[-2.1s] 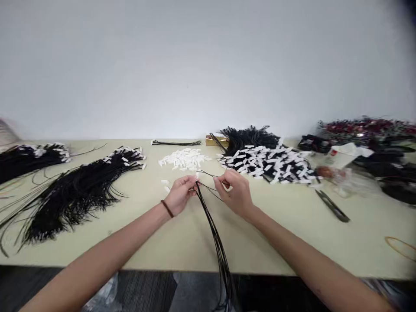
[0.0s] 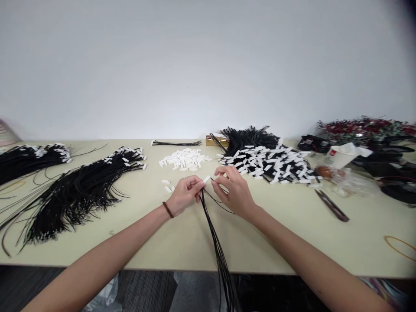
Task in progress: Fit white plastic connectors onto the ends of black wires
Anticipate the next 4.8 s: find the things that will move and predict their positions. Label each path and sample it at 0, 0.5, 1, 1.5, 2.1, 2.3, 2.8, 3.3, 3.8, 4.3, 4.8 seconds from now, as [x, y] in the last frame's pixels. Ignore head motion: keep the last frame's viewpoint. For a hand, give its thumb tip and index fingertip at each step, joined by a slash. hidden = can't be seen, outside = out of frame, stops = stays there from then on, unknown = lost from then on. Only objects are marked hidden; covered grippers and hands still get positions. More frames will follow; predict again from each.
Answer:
left hand: [208, 182]/[204, 189] [209, 185]/[206, 192] [203, 180]/[202, 186] [203, 180]/[202, 186] [202, 179]/[201, 184] [199, 176]/[199, 180] [197, 174]/[197, 179] [198, 175]/[196, 179] [206, 181]/[203, 188] [208, 185]/[205, 192] [204, 180]/[203, 185]
right hand: [214, 183]/[217, 189] [214, 182]/[214, 190] [209, 192]/[201, 194] [208, 191]/[201, 191] [240, 160]/[235, 158] [221, 179]/[217, 182] [222, 178]/[221, 182] [225, 176]/[221, 179] [215, 183]/[217, 186] [215, 184]/[213, 189] [210, 187]/[207, 181]

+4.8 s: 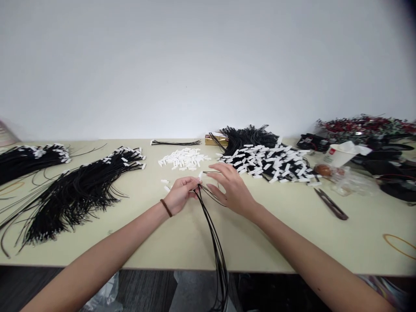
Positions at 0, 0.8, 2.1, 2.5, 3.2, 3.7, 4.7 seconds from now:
right hand: [210, 186]/[206, 180] [207, 193]/[202, 196] [220, 176]/[222, 184] [218, 177]/[223, 187] [218, 177]/[218, 181] [215, 182]/[219, 189] [206, 194]/[201, 195]

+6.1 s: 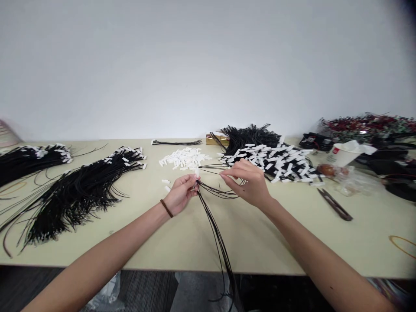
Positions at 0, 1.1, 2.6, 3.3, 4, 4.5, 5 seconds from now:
left hand: [200, 177]/[200, 180] [210, 185]/[207, 192] [201, 178]/[200, 183] [202, 177]/[200, 182] [208, 184]/[205, 190] [207, 182]/[205, 189] [205, 181]/[203, 185]
right hand: [225, 174]/[222, 178] [216, 185]/[218, 191] [233, 165]/[231, 170] [220, 175]/[226, 186] [215, 183]/[216, 189] [216, 180]/[213, 181] [206, 194]/[200, 196]

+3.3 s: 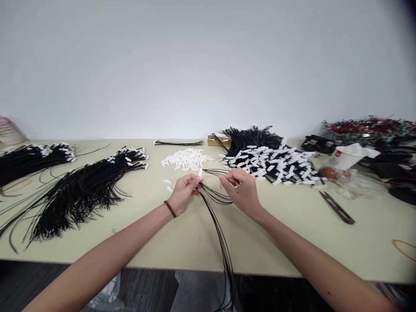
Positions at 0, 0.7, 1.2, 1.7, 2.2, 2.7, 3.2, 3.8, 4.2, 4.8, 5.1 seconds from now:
black wire bundle with white connector: [213, 212] [211, 214] [210, 214] [209, 215] [206, 215] stops
left hand: [204, 178]/[202, 183] [210, 184]/[207, 191] [209, 183]/[207, 190] [207, 182]/[204, 186] [205, 181]/[204, 186] [202, 177]/[201, 182] [203, 178]/[202, 182] [204, 178]/[203, 184] [205, 179]/[204, 184] [205, 179]/[203, 185] [207, 182]/[206, 188]
right hand: [222, 176]/[228, 186] [217, 184]/[218, 189] [218, 181]/[215, 181] [208, 194]/[202, 197] [207, 194]/[199, 197] [265, 146]/[259, 147] [220, 182]/[221, 188] [221, 181]/[223, 187] [219, 182]/[220, 188] [219, 180]/[223, 191] [215, 185]/[213, 189]

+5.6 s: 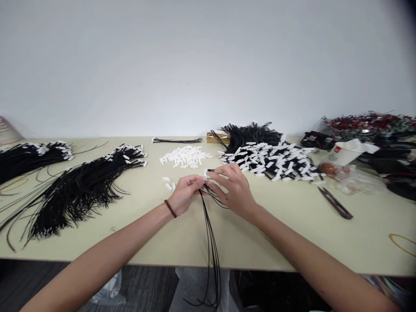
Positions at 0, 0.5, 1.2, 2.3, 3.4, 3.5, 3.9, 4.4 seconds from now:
left hand: [208, 180]/[209, 184] [207, 181]/[208, 185] [202, 175]/[202, 179] [200, 173]/[201, 177] [207, 181]/[207, 186] [207, 181]/[207, 185] [208, 180]/[209, 185] [202, 173]/[203, 176]
right hand: [213, 184]/[206, 181] [206, 197]/[200, 200] [239, 160]/[234, 159] [216, 180]/[221, 188] [214, 181]/[214, 188] [214, 181]/[214, 188] [214, 180]/[213, 186] [206, 192]/[201, 195]

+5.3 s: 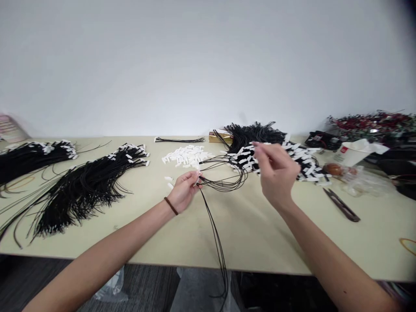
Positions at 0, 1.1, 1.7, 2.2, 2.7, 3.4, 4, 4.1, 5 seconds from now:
left hand: [202, 172]/[203, 176] [201, 170]/[201, 176] [210, 180]/[210, 186] [209, 177]/[209, 182] [208, 176]/[209, 181] [207, 176]/[207, 180] [201, 172]/[202, 175] stops

